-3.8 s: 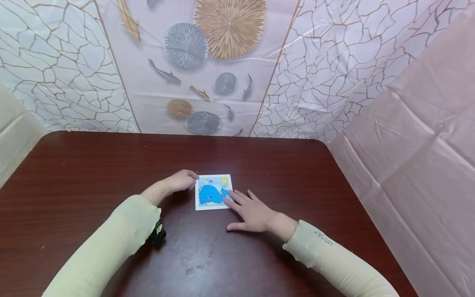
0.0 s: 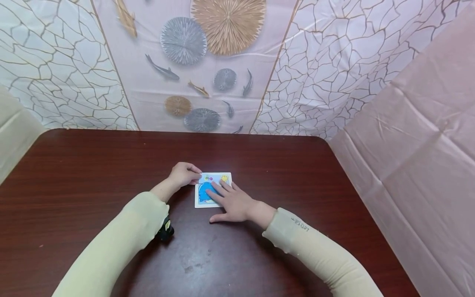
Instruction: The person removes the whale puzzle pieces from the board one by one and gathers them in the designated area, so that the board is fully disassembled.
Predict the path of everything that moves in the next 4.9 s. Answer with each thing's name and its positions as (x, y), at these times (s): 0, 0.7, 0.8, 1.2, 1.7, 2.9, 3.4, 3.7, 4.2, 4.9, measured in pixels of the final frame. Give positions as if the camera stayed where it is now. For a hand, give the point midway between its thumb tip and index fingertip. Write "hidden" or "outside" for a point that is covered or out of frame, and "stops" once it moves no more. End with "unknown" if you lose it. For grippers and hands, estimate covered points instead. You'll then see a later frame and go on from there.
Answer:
pale blue corner puzzle piece: (203, 178) (192, 172) (189, 172) (178, 173) (166, 174) (154, 179) stops
left hand: (206, 175) (194, 168) (192, 168) (181, 169) (170, 170) (157, 172) (183, 168) (200, 169) (212, 175) (214, 175)

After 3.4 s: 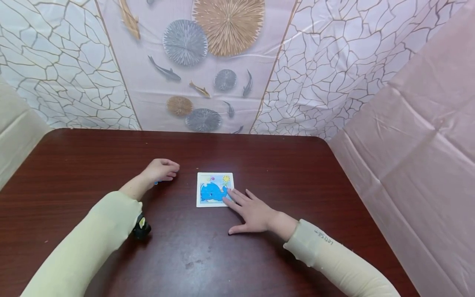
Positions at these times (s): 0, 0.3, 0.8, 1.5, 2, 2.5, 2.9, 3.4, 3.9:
puzzle piece with pink fish: (215, 179) (215, 179) (215, 179) (215, 179) (216, 178) (216, 177) (213, 175) (200, 167) (186, 165)
left hand: (185, 167) (201, 168) (213, 174) (215, 174) (217, 174) (217, 174) (213, 171) (201, 164) (187, 162)

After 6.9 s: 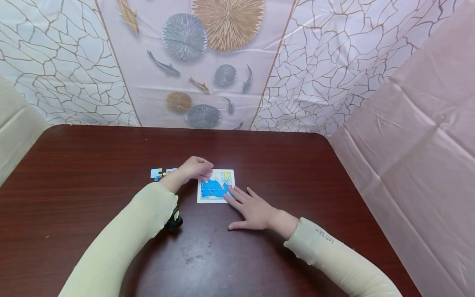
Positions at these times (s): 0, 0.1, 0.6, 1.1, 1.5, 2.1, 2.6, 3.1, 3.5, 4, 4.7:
puzzle piece with yellow sun: (227, 176) (227, 176) (227, 176) (227, 176) (227, 175) (226, 174) (218, 169) (207, 167) (195, 164) (190, 167) (188, 170)
left hand: (218, 166) (219, 166) (224, 167) (225, 166) (229, 169) (227, 170) (220, 166) (208, 164) (197, 161) (191, 163) (188, 164)

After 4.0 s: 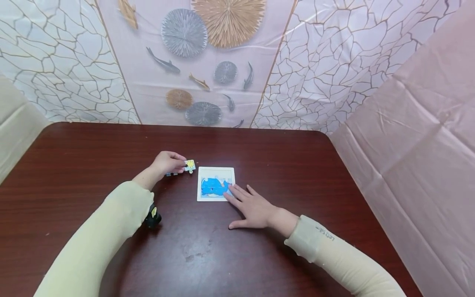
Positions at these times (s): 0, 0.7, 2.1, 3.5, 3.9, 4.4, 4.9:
left hand: (192, 161) (188, 163) (209, 174) stops

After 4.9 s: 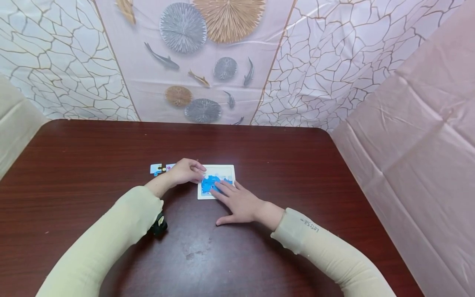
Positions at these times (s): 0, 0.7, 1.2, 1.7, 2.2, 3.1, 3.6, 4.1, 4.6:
blue whale-head puzzle piece: (206, 181) (206, 181) (206, 181) (207, 181) (205, 173) (188, 173) (168, 173) (155, 177) (152, 183)
left hand: (211, 174) (209, 174) (210, 175) (212, 175) (209, 171) (191, 170) (173, 170) (160, 174) (157, 178)

